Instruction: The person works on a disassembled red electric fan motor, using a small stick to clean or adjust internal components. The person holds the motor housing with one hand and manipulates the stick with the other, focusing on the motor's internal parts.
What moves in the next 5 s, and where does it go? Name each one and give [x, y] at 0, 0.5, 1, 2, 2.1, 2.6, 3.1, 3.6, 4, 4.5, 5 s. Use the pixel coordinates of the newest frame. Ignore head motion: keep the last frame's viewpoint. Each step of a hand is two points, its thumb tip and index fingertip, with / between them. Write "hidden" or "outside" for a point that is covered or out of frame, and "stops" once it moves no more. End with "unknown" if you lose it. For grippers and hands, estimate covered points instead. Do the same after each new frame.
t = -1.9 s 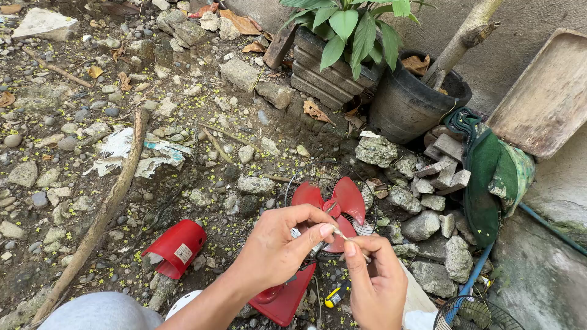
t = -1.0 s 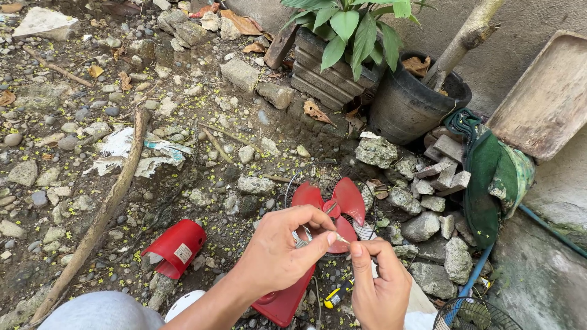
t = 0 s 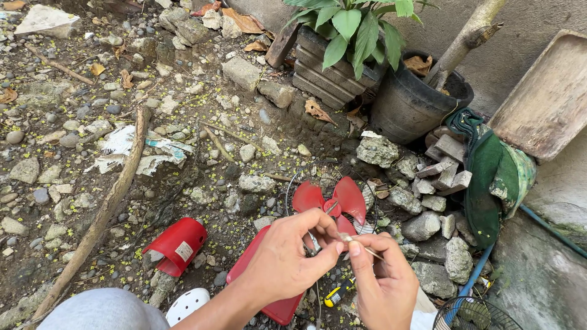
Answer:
small cotton-tipped stick: [361, 247] [347, 239] [347, 241] [360, 238] [360, 238] [334, 241] [339, 244] [357, 254] [348, 247] [346, 249] [350, 257]
left hand: [339, 249]/[333, 242] [335, 248]/[331, 244] [337, 232]/[336, 235] [237, 169]/[237, 165] [218, 159]/[216, 157] [327, 234]/[325, 229] [327, 234]/[327, 236] [335, 242]/[334, 245] [333, 234]/[331, 243] [327, 233]/[336, 237] [340, 249]/[338, 261]
right hand: [355, 247]/[353, 240] [355, 244]/[351, 244] [352, 246]/[349, 244] [372, 243]/[361, 247] [367, 241]/[356, 247] [342, 243]/[336, 246] [341, 247]/[338, 243] [348, 250]/[346, 249] [352, 252]/[351, 250] [365, 247]/[356, 262] [366, 252]/[352, 277]

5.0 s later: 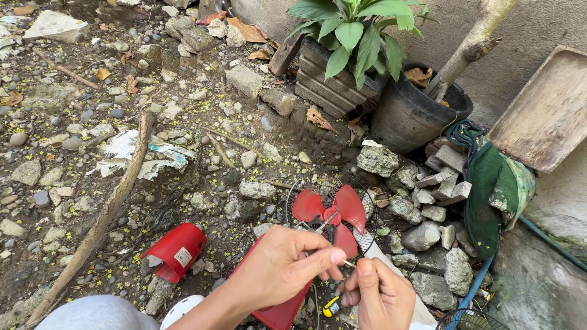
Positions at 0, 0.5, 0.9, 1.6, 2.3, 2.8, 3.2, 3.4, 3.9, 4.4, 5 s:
small cotton-tipped stick: [350, 264] [358, 264] [354, 257] [337, 264] [346, 262] [349, 268] [338, 251] [356, 239] [382, 232] [396, 240] [394, 239]
red fan stand with exposed motor: [284, 312] [284, 312] [284, 312] [284, 312] [284, 312] [284, 312] [284, 312] [284, 312] [284, 312] [284, 312] [306, 271]
left hand: [340, 256]/[338, 268] [343, 252]/[347, 258] [333, 253]/[333, 254] [329, 241]/[308, 263] [334, 243]/[317, 262] [340, 253]/[318, 269] [320, 232]/[312, 267] [258, 205]/[282, 203] [278, 310]/[275, 266] outside/[255, 293] [304, 274]/[297, 248]
right hand: [366, 260]/[352, 285] [386, 261]/[363, 294] [359, 263]/[355, 267] [356, 267]/[343, 286] [354, 262]/[353, 263] [366, 262]/[356, 278] [358, 262]/[353, 252] [386, 255]/[380, 243] [414, 245]/[403, 235] [435, 248]/[415, 253] [411, 252]/[412, 241]

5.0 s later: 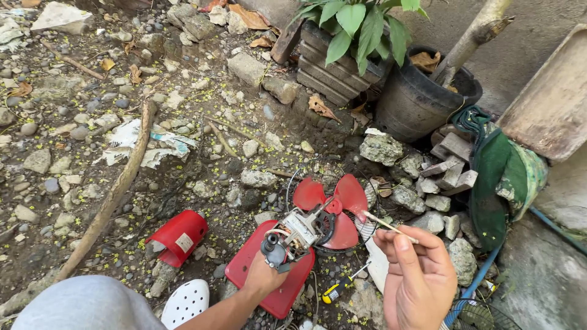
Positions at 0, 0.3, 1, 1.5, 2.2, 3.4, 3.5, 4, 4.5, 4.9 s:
small cotton-tipped stick: [387, 225] [399, 223] [360, 192] [348, 197] [330, 200] [326, 204] [326, 206] [333, 200] [315, 196] [311, 184]
red fan stand with exposed motor: [278, 251] [275, 241] [266, 205] [284, 214] [287, 213] [294, 214] [295, 214] [299, 216] [297, 216] [294, 215]
left hand: [300, 261]/[293, 236] [292, 249]/[288, 230] [296, 221]/[296, 224] [305, 239]/[306, 237] [302, 230]/[307, 227] [300, 227]/[302, 232] [302, 232]/[303, 232] [313, 231]/[309, 233] stops
right hand: [404, 239]/[405, 228] [419, 232]/[422, 227] [383, 201]/[389, 188] [368, 214]/[373, 201] [346, 215]/[348, 203] [341, 216]/[339, 204] [338, 215]/[338, 205] [346, 211]/[346, 200] [331, 211]/[329, 200] [323, 207]/[324, 194]

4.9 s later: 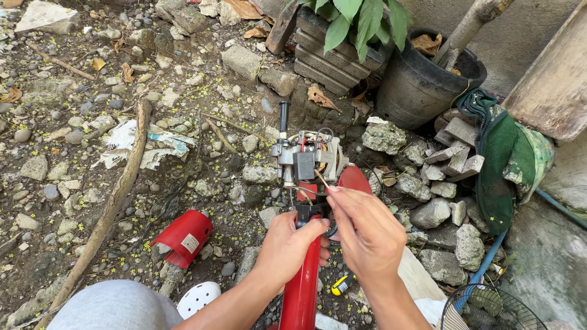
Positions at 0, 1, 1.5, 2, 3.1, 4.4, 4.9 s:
small cotton-tipped stick: [322, 180] [317, 178] [309, 179] stops
right hand: [334, 202]/[335, 189] [329, 204]/[327, 190] [318, 208]/[313, 192] [317, 205]/[312, 190] [320, 205]/[319, 193] [311, 197]/[310, 182] [310, 197]/[310, 185]

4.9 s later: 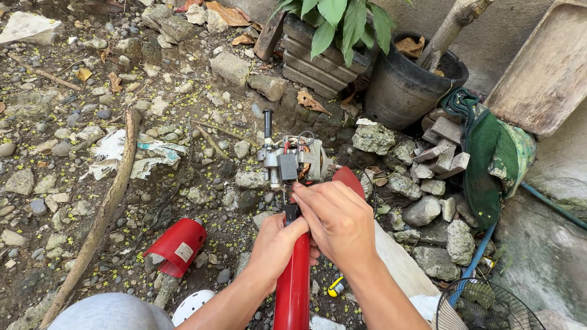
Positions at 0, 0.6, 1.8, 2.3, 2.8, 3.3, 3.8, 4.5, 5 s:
small cotton-tipped stick: [297, 181] [332, 171] [295, 169] [294, 173] [300, 170] [312, 167] [302, 171] [306, 169] [295, 174]
red fan stand with exposed motor: [292, 215] [293, 204] [292, 199] stops
left hand: [309, 218]/[313, 231] [286, 198]/[306, 216] [301, 199]/[305, 220] [302, 200]/[305, 220] [302, 201]/[305, 219] [305, 202]/[305, 220] [304, 201]/[306, 220] [302, 202]/[306, 217] [300, 199]/[307, 217]
right hand: [298, 200]/[298, 188] [342, 183]/[339, 169] [299, 186]/[297, 173] [303, 186]/[302, 175] [307, 179]/[309, 172] [319, 173]/[321, 166] [306, 184]/[309, 174] [316, 178]/[318, 171] [302, 184]/[304, 178]

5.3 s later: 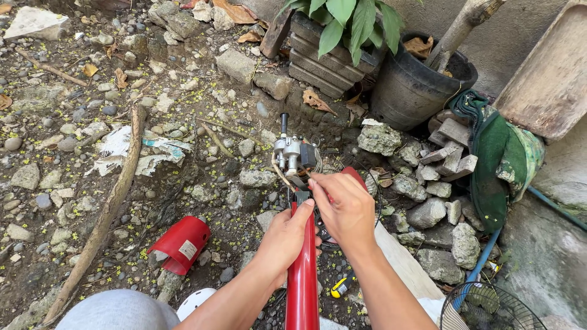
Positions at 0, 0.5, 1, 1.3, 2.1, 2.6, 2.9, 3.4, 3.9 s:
small cotton-tipped stick: [307, 173] [314, 172] [319, 169] [316, 171] [311, 175] [316, 175] stops
right hand: [313, 183]/[316, 177] [325, 178]/[325, 171] [325, 174]/[327, 169] [322, 176]/[325, 172] [315, 182]/[321, 179] [325, 177]/[329, 175] [316, 181]/[322, 179] [322, 177]/[322, 177] [325, 180]/[326, 179]

